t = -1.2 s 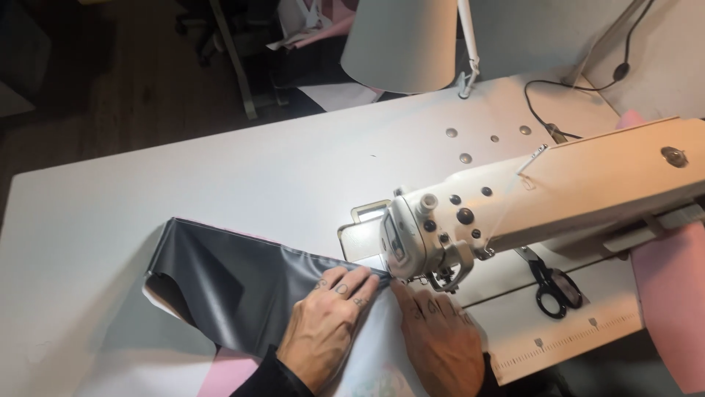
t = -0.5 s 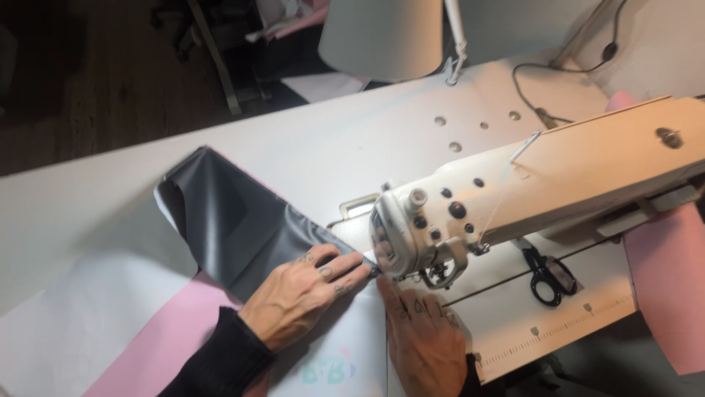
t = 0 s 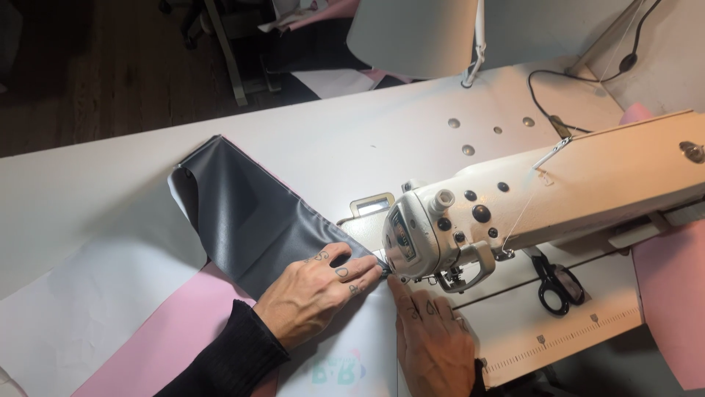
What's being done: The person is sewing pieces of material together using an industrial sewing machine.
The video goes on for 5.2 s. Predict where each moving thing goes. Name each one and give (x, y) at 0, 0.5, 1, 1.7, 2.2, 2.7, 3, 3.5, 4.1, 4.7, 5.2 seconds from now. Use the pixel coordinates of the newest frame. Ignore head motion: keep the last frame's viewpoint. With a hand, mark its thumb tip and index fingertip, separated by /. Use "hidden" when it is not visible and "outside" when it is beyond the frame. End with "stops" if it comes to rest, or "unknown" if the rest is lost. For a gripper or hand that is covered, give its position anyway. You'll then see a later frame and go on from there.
black, white and pink vinyl fabric piece: (242, 276) (241, 275) (227, 286) (229, 281) (234, 282) (233, 283) (234, 273) (234, 273) (234, 276) (243, 308) (249, 303)
left hand: (349, 280)/(377, 260) (349, 278)/(378, 261) (351, 287)/(381, 275) (347, 280)/(379, 273) (352, 281)/(381, 273) (355, 276)/(378, 265) (355, 274)/(379, 262) (365, 281)/(379, 262) (358, 283)/(384, 268) (360, 304)/(384, 280) (371, 292)/(388, 272)
right hand: (399, 316)/(394, 274) (400, 316)/(393, 277) (406, 344)/(397, 307) (405, 352)/(408, 340) (406, 350)/(410, 339) (407, 350)/(413, 345) (407, 344)/(411, 332) (381, 351)/(387, 323) (365, 361)/(371, 344) (400, 368)/(408, 341) (424, 346)/(416, 326)

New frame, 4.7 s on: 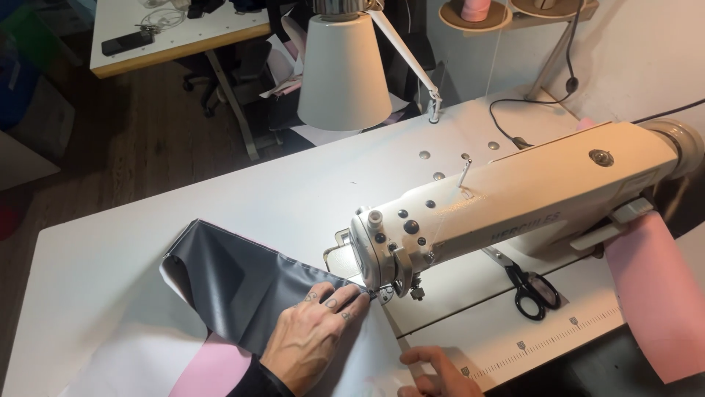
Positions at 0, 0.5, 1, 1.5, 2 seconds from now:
black, white and pink vinyl fabric piece: (248, 336) (251, 331) (271, 359) (272, 382) (257, 386)
left hand: (341, 320)/(362, 297) (351, 309)/(367, 289) (351, 321)/(362, 282) (370, 330)/(374, 295) (354, 311)/(374, 292)
right hand: (403, 386)/(411, 359) (419, 360)/(415, 343) (463, 377)/(454, 348) (491, 384)/(476, 372) outside

